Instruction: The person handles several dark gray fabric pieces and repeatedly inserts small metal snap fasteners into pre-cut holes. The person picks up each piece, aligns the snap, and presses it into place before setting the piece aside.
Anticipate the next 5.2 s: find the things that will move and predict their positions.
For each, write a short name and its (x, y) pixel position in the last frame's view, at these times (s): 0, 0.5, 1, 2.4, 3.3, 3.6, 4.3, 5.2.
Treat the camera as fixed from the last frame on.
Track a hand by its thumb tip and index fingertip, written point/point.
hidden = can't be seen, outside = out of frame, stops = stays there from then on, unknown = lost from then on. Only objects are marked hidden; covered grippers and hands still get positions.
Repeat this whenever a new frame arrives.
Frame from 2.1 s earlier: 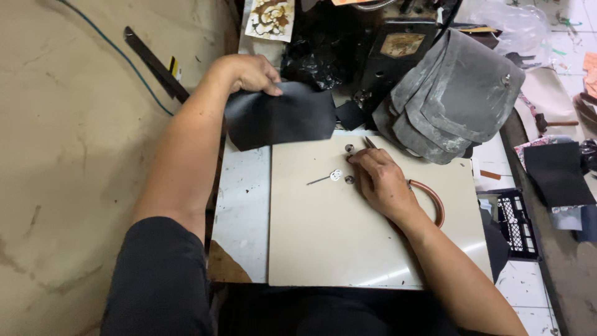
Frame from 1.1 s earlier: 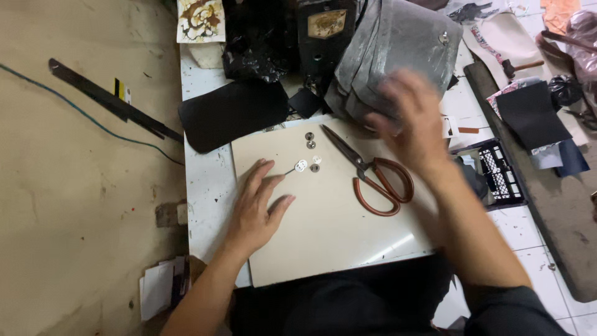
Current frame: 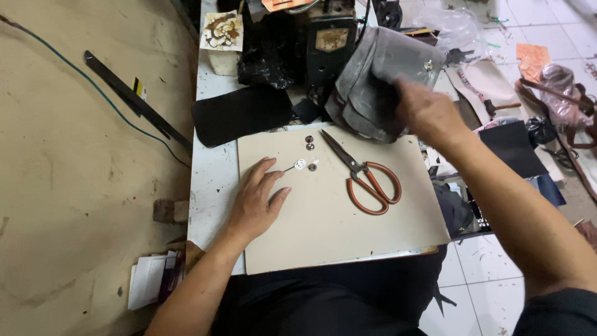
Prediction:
black and gray fabric piece: (405, 67) (393, 52) (444, 80) (271, 183) (279, 188) (282, 190) (281, 195) (279, 195)
silver snap washer: (428, 66) hidden hidden (308, 199) (312, 201) (315, 202) (311, 205) (310, 209)
left hand: (289, 195)/(282, 180) (358, 190)/(352, 163) (409, 194)/(398, 117) (303, 207)/(301, 203) (304, 199)/(301, 208) (313, 205)/(305, 208) (312, 208)/(302, 205) (304, 205)/(302, 219)
right hand: (406, 106)/(401, 90) (408, 81)/(402, 69) (489, 137)/(469, 118) (307, 214)/(313, 194) (310, 218)/(319, 192) (313, 212)/(320, 195) (311, 220)/(319, 211) (308, 228)/(320, 205)

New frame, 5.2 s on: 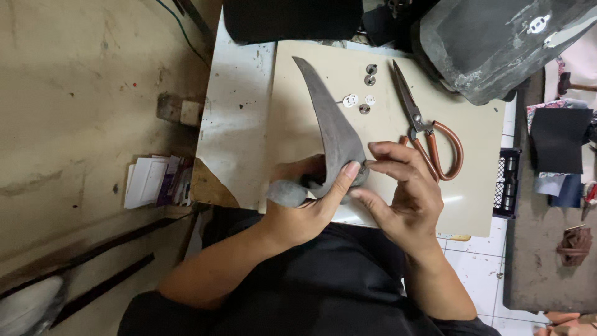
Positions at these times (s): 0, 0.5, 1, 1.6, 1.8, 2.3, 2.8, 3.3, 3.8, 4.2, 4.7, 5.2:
black and gray fabric piece: (331, 145) (332, 144) (331, 143) (330, 145) (324, 139) (294, 155) (285, 139) (371, 246) (331, 238) (311, 218) (309, 238) (273, 182)
left hand: (364, 169)/(352, 183) (366, 176)/(354, 186) (368, 174)/(355, 184) (359, 176)/(347, 187) (367, 173)/(348, 189) (316, 187)/(301, 203) (295, 182)/(276, 198) (351, 220)/(339, 226) (331, 224)/(322, 223) (317, 205)/(309, 208) (304, 193)/(302, 191) (241, 168)/(246, 163)
right hand: (350, 192)/(375, 168) (358, 186)/(377, 172) (362, 182)/(374, 168) (382, 175)/(369, 165) (363, 184)/(362, 171) (345, 199)/(344, 195) (365, 112)/(358, 106) (361, 227)/(347, 205) (333, 212)/(324, 196) (325, 215)/(323, 201) (321, 210)/(325, 209) (365, 111)/(373, 108)

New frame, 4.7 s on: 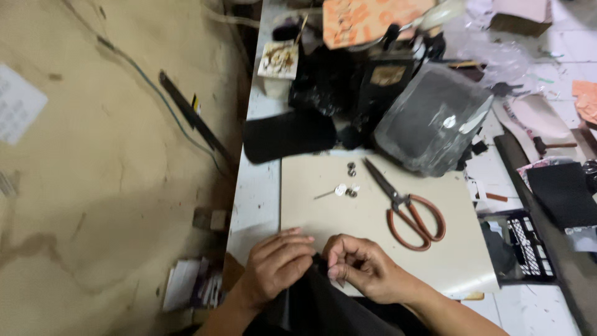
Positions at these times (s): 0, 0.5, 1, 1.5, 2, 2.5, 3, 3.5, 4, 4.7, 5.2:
black and gray fabric piece: (326, 306) (287, 258) (325, 270) (280, 176) (289, 131) (290, 137) stops
black and gray fabric piece: (434, 119) (434, 119) (434, 119) (434, 119) (434, 119) (434, 119) (434, 119) (449, 103) (351, 186) (331, 211) (321, 215)
silver snap washer: (449, 122) (449, 122) (449, 122) (449, 122) (449, 122) (449, 122) (449, 122) (446, 131) (370, 198) (360, 221) (354, 236)
thin metal pin: (324, 195) (324, 195) (324, 195) (324, 195) (324, 195) (329, 194) (347, 201) stops
left hand: (313, 260)/(311, 259) (264, 249)/(268, 244) (287, 257)/(295, 253) (252, 177)/(241, 172) (265, 125)/(261, 122) (331, 209)/(326, 187) (356, 223)/(345, 192) (354, 224)/(346, 197) (341, 219)/(338, 202) (344, 240)/(334, 219) (346, 243)/(329, 227)
right hand: (329, 275)/(333, 274) (350, 195)/(355, 192) (351, 235)/(339, 218) (362, 179)/(361, 159) (366, 174)/(364, 163) (336, 191)/(338, 189) (396, 172)/(420, 134) (440, 151)/(437, 152) (379, 269)/(375, 246) (362, 223)/(366, 213) (349, 245)/(360, 231)

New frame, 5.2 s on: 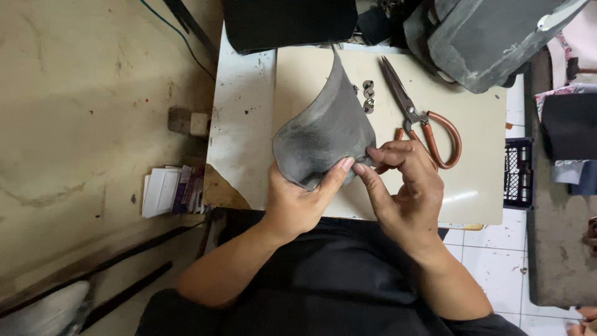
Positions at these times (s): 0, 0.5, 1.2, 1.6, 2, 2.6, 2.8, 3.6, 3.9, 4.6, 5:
black and gray fabric piece: (326, 131) (337, 124) (353, 131) (332, 150) (333, 161) (334, 170) (335, 176) (343, 154) (431, 115) (313, 137) (307, 151)
silver snap washer: (364, 161) (363, 157) (372, 151) (374, 162) (375, 168) (379, 174) (378, 178) hidden hidden hidden hidden
round metal snap fastener: hidden hidden hidden hidden hidden hidden hidden hidden (387, 163) (358, 146) (343, 157)
left hand: (352, 168)/(332, 147) (361, 159)/(343, 146) (364, 166)/(350, 174) (349, 179)/(349, 179) (364, 194)/(356, 182) (357, 192)/(339, 177) (355, 198)/(338, 180) (349, 207)/(344, 186) (314, 162)/(303, 151) (317, 165)/(313, 129) (332, 170)/(319, 145)
right hand: (355, 171)/(373, 155) (363, 164)/(369, 158) (360, 176)/(380, 152) (357, 183)/(376, 158) (366, 183)/(373, 165) (378, 181)/(376, 170) (378, 185)/(379, 178) (399, 169)/(384, 135) (401, 176)/(405, 169) (353, 168)/(362, 148) (340, 170)/(342, 165)

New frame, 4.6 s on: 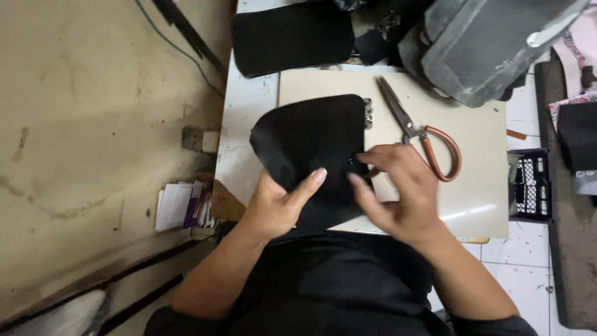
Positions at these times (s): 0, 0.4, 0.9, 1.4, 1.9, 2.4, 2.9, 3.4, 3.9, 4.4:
black and gray fabric piece: (312, 154) (307, 167) (315, 168) (322, 182) (321, 180) (318, 174) (316, 171) (316, 149) (306, 139) (295, 142)
round metal snap fastener: (354, 161) (343, 172) (332, 183) (340, 184) (332, 187) (370, 137) (353, 126) hidden hidden hidden
left hand: (318, 179)/(314, 146) (333, 185)/(321, 161) (318, 184)/(317, 179) (331, 184)/(329, 178) (332, 181)/(334, 175) (321, 174)/(322, 163) (324, 174)/(322, 158) (332, 234)/(334, 195) (322, 173)/(315, 162) (308, 177)/(299, 166)
right hand: (352, 182)/(358, 163) (340, 184)/(342, 180) (333, 196)/(338, 186) (342, 196)/(345, 187) (338, 197)/(339, 189) (376, 153)/(374, 145) (353, 171)/(356, 158) (344, 204)/(347, 199) (331, 192)/(333, 178) (317, 186)/(312, 186)

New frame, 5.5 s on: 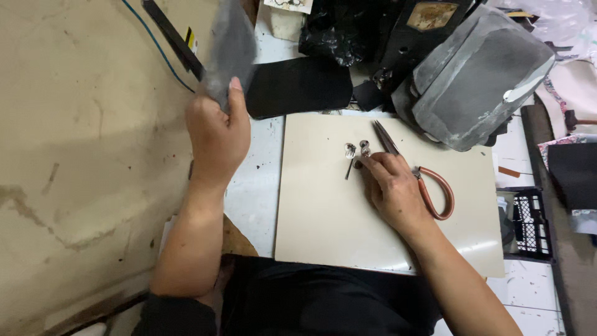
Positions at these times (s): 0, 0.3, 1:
black and gray fabric piece: (229, 51) (273, 85) (300, 86)
left hand: (231, 82)/(238, 122) (271, 106)/(270, 77) (350, 114)/(314, 83)
right hand: (375, 180)/(362, 167) (362, 176)/(361, 166) (365, 176)/(366, 171)

